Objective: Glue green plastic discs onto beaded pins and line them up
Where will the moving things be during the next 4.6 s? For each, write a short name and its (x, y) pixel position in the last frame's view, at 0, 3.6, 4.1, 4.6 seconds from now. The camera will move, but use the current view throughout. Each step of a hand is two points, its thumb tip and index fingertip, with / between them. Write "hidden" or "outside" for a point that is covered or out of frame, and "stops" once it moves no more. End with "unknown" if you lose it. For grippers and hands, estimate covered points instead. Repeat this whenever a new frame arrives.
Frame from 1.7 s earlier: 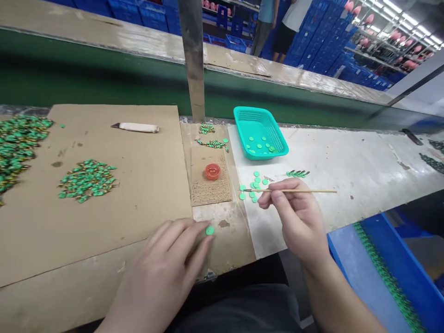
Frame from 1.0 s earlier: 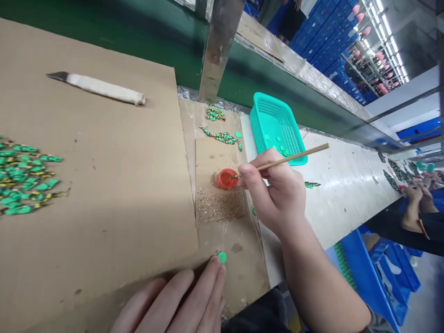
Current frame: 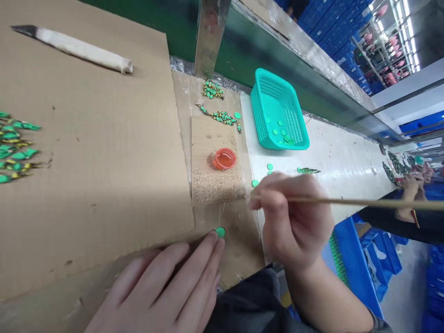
wooden glue applicator stick: (333, 201) (279, 133) (276, 132) (306, 142)
left hand: (203, 286)/(220, 256) (210, 280)/(227, 248) unknown
right hand: (257, 198)/(255, 209) (242, 135)/(251, 161) (239, 136)/(253, 164) (259, 146)/(263, 171)

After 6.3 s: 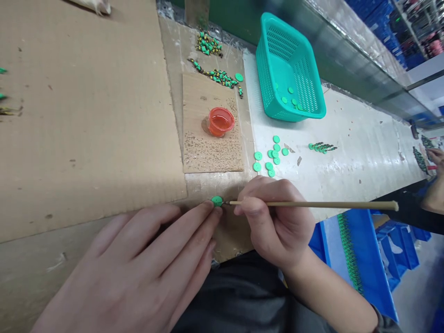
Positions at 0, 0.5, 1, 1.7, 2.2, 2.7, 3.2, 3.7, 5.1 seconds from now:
wooden glue applicator stick: (309, 204) (302, 204) (318, 196) (254, 230) (267, 241) (267, 243) (285, 258) (387, 324) (294, 185)
green plastic disc: (217, 201) (217, 200) (217, 200) (209, 213) (219, 213) stops
green and gold beaded pin: hidden hidden hidden hidden hidden hidden hidden outside (230, 212)
left hand: (194, 257)/(213, 236) (192, 258)/(212, 238) (201, 253)/(222, 221) (208, 243)/(223, 230) outside unknown
right hand: (241, 204)/(244, 215) (235, 203)/(239, 216) (261, 196)/(256, 206) (231, 220)/(221, 228) (233, 230)/(234, 233) (236, 230)/(233, 236) (256, 238)/(242, 245) unknown

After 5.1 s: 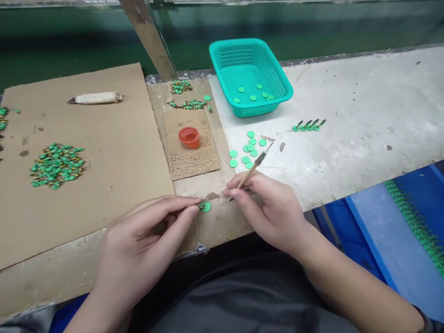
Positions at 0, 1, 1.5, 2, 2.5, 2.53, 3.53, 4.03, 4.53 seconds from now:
wooden glue applicator stick: (250, 172) (261, 179) (241, 173) (207, 196) (233, 163) (233, 162) (263, 153) (240, 161) (220, 162)
green and gold beaded pin: (201, 205) (205, 207) (205, 207) (204, 206) (204, 206) (204, 206) (210, 208) hidden hidden
left hand: (195, 208)/(200, 206) (200, 212)/(205, 209) (202, 211)/(207, 207) (196, 213)/(202, 212) (198, 213)/(199, 203) (199, 213)/(199, 203) (211, 214)/(211, 207) (209, 211)/(209, 211) (209, 210)/(208, 210)
right hand: (229, 192)/(231, 202) (230, 199)/(232, 207) (199, 209)/(201, 203) (195, 212)/(195, 217) (208, 199)/(217, 206) (208, 199)/(217, 206) (218, 190)/(230, 204) (203, 209)/(216, 220) (202, 207)/(217, 217)

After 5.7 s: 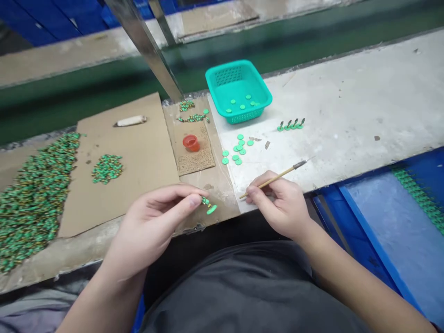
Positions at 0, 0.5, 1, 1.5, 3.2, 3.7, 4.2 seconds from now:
wooden glue applicator stick: (276, 178) (326, 198) (336, 195) (339, 185) (177, 110) (182, 111) (180, 121)
green plastic disc: (212, 210) (273, 133) (275, 125) (273, 130) stops
green plastic disc: (250, 142) hidden hidden hidden hidden hidden (202, 193)
green and gold beaded pin: (206, 202) (272, 127) (275, 120) (274, 126) stops
left hand: (201, 193)/(203, 199) (271, 126)/(263, 133) (274, 116)/(263, 118) (250, 140)/(243, 138) unknown
right hand: (247, 189)/(250, 198) (304, 202)/(305, 215) (318, 197)/(316, 211) (339, 189)/(305, 194) (158, 122)/(174, 139) (162, 124)/(186, 141) (164, 142)/(177, 156)

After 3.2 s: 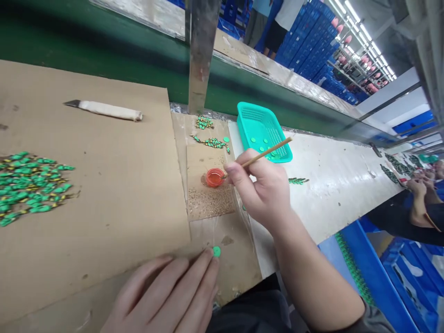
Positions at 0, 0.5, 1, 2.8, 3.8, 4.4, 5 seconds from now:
wooden glue applicator stick: (257, 157) (245, 152) (297, 191) (250, 149) (265, 184) (276, 206) (290, 220)
right hand: (226, 161)/(231, 182) (216, 157)/(229, 181) (246, 196)/(241, 210) (220, 155)/(227, 175) (230, 188)/(235, 209) (239, 207)/(240, 222) (248, 220)/(245, 230)

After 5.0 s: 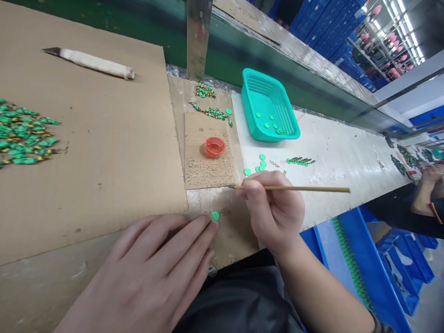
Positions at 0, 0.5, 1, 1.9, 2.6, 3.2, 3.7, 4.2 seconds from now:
wooden glue applicator stick: (291, 188) (279, 222) (278, 224) (256, 244) (260, 254) (280, 265) (302, 272) (294, 250)
green plastic disc: (215, 216) (216, 215) (218, 218) (222, 225) (219, 232) stops
green and gold beaded pin: hidden hidden hidden hidden hidden hidden (242, 302) (229, 260)
right hand: (245, 186)/(241, 197) (233, 219)/(230, 232) (233, 220)/(229, 232) (227, 230)/(223, 238) (232, 242)/(232, 249) (247, 244)/(247, 257) (247, 285)/(256, 275) (260, 247)/(259, 224)

